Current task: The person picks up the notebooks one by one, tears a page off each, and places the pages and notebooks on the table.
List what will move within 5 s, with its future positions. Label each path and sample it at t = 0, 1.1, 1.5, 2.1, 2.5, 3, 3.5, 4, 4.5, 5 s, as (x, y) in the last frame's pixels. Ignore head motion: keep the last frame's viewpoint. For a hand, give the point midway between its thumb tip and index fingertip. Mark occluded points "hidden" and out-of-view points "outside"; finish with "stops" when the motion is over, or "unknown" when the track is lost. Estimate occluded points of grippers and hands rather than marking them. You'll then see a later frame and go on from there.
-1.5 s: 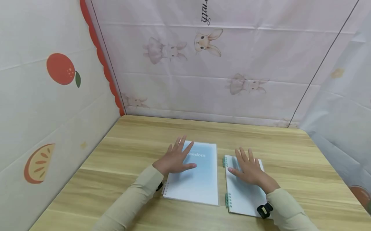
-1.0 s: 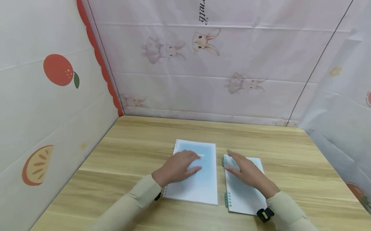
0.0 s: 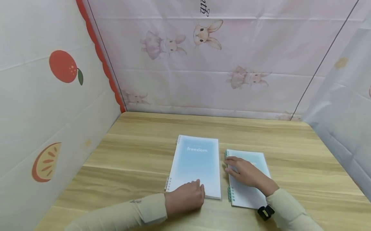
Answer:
large spiral notebook: (195, 167) (185, 165) (176, 162) (176, 164) (177, 164) (179, 165) (182, 166) stops
large lined page: hidden hidden (152, 154) (154, 161) (155, 162) (159, 165) stops
left hand: (198, 189) (152, 163) (130, 165) (125, 183) (126, 185) (132, 170) (142, 151) (153, 146) stops
right hand: (222, 165) (210, 178) (212, 178) (213, 180) (215, 179) (217, 178) (214, 165) (199, 150) (196, 149) (195, 150)

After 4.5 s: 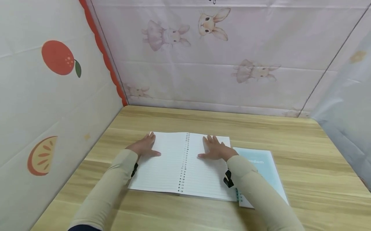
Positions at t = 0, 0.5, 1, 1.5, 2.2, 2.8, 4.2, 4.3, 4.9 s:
left hand: (156, 144) (156, 144) (156, 145) (156, 140) (149, 141) (146, 144) (147, 147) (144, 153) (142, 167)

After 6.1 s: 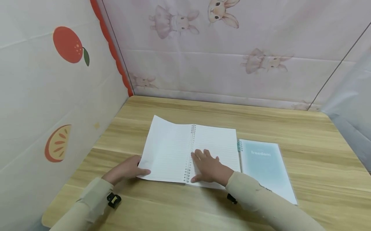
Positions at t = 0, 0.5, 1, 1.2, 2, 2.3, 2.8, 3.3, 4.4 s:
large lined page: (168, 151) (168, 152) (166, 150) (165, 146) (165, 145) (164, 145) (163, 145) (155, 149) (123, 139)
left hand: (146, 168) (145, 169) (146, 165) (144, 165) (144, 168) (143, 168) (143, 166) (123, 161) (128, 149)

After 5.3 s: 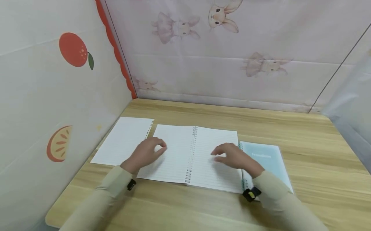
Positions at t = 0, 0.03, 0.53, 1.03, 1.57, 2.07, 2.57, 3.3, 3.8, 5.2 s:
small notebook with teal rings: (266, 172) (266, 172) (266, 172) (266, 172) (270, 166) (275, 172) (276, 171) (272, 172) (283, 176) (289, 178)
small lined page: hidden hidden hidden hidden hidden hidden hidden (301, 178) (301, 178) (312, 181)
left hand: (164, 148) (168, 149) (254, 181) (274, 195) (285, 183) (289, 171) (284, 171) (242, 175) (245, 189) (281, 178)
right hand: (210, 156) (214, 155) (264, 145) (281, 153) (295, 159) (293, 162) (287, 173) (302, 176) (315, 180) (310, 159)

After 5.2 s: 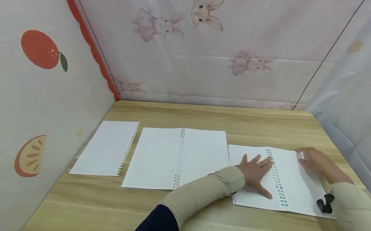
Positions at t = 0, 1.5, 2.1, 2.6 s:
right hand: (297, 157) (300, 155) (303, 154) (309, 156)

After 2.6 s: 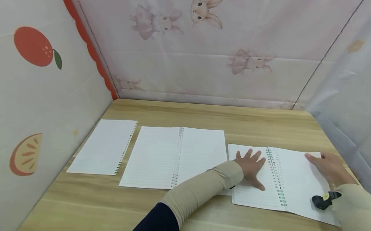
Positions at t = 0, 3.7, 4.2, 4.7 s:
small lined page: (304, 184) hidden hidden (254, 127)
left hand: (262, 174) (270, 218) (268, 215) (267, 215)

